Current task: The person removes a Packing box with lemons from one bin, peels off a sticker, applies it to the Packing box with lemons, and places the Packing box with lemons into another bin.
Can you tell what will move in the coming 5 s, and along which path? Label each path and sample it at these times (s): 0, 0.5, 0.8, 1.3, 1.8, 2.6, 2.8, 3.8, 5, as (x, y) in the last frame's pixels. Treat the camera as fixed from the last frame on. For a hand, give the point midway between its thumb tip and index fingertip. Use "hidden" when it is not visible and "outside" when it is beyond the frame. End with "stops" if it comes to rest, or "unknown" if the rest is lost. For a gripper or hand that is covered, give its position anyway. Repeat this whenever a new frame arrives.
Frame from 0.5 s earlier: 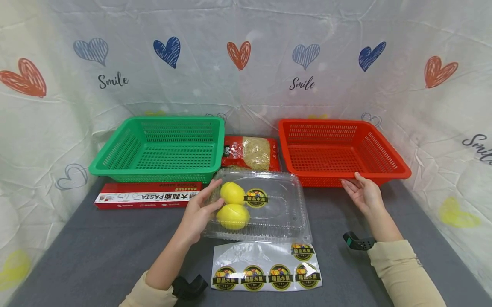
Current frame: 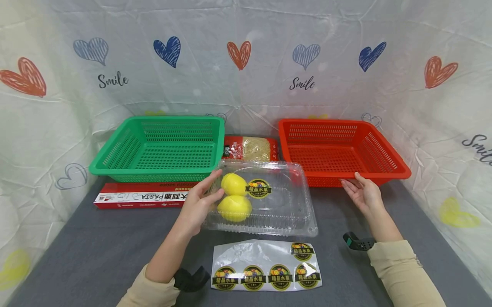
clear plastic box with lemons: (260, 199) (270, 182) (277, 173) (288, 166) (297, 160) (313, 153) (319, 150) (336, 143) (330, 151)
left hand: (221, 180) (230, 164) (238, 157) (249, 150) (259, 144) (277, 138) (281, 135) (299, 131) (306, 140)

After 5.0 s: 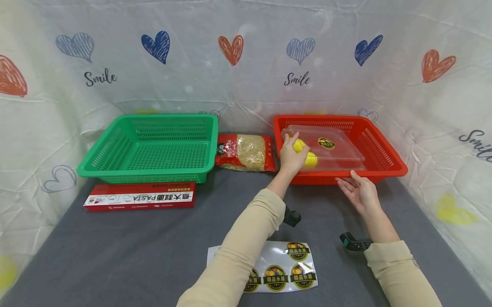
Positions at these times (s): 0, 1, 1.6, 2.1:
left hand: (302, 138) (307, 151) (305, 153) (303, 160)

